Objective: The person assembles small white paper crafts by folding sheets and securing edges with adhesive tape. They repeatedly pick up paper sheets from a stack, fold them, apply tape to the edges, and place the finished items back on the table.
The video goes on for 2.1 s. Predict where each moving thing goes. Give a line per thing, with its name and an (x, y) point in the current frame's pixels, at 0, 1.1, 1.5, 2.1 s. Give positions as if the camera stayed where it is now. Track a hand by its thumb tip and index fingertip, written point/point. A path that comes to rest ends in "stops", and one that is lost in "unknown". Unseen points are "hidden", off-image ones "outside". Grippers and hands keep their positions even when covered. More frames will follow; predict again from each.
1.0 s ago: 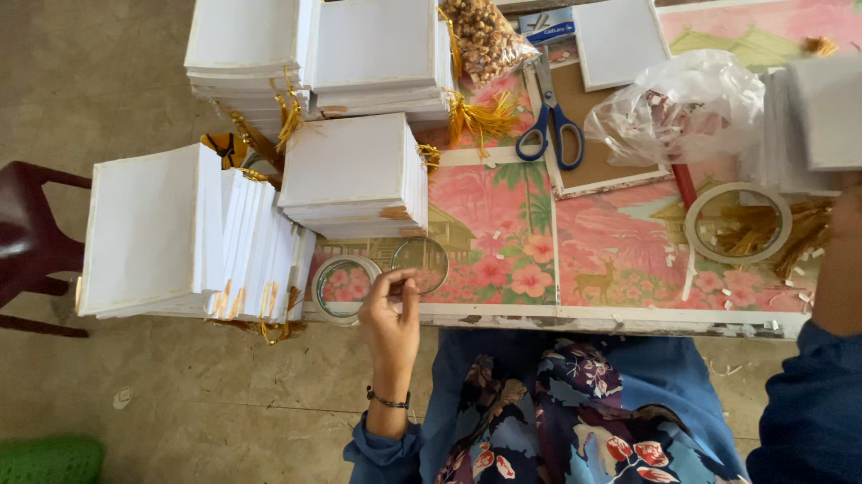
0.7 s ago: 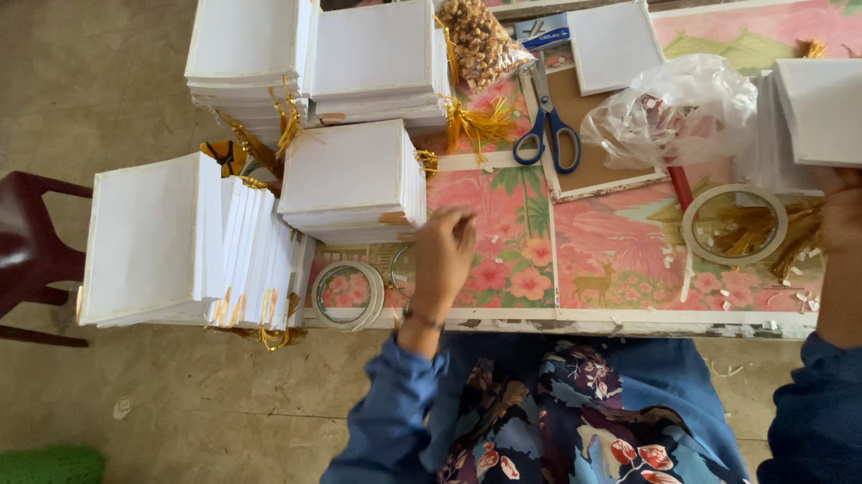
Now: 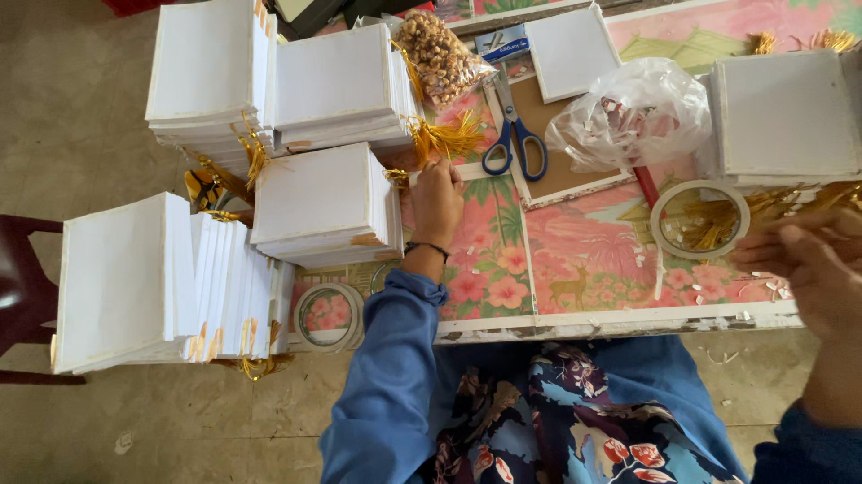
small pale bead: hidden (558, 283) (559, 302) (565, 322)
left hand: (460, 184)/(455, 183) (556, 284)/(550, 275) (556, 306)/(551, 296) (562, 326)/(557, 317)
right hand: (784, 233)/(766, 231) (562, 284)/(562, 282) (559, 301)/(564, 302) (566, 321)/(568, 322)

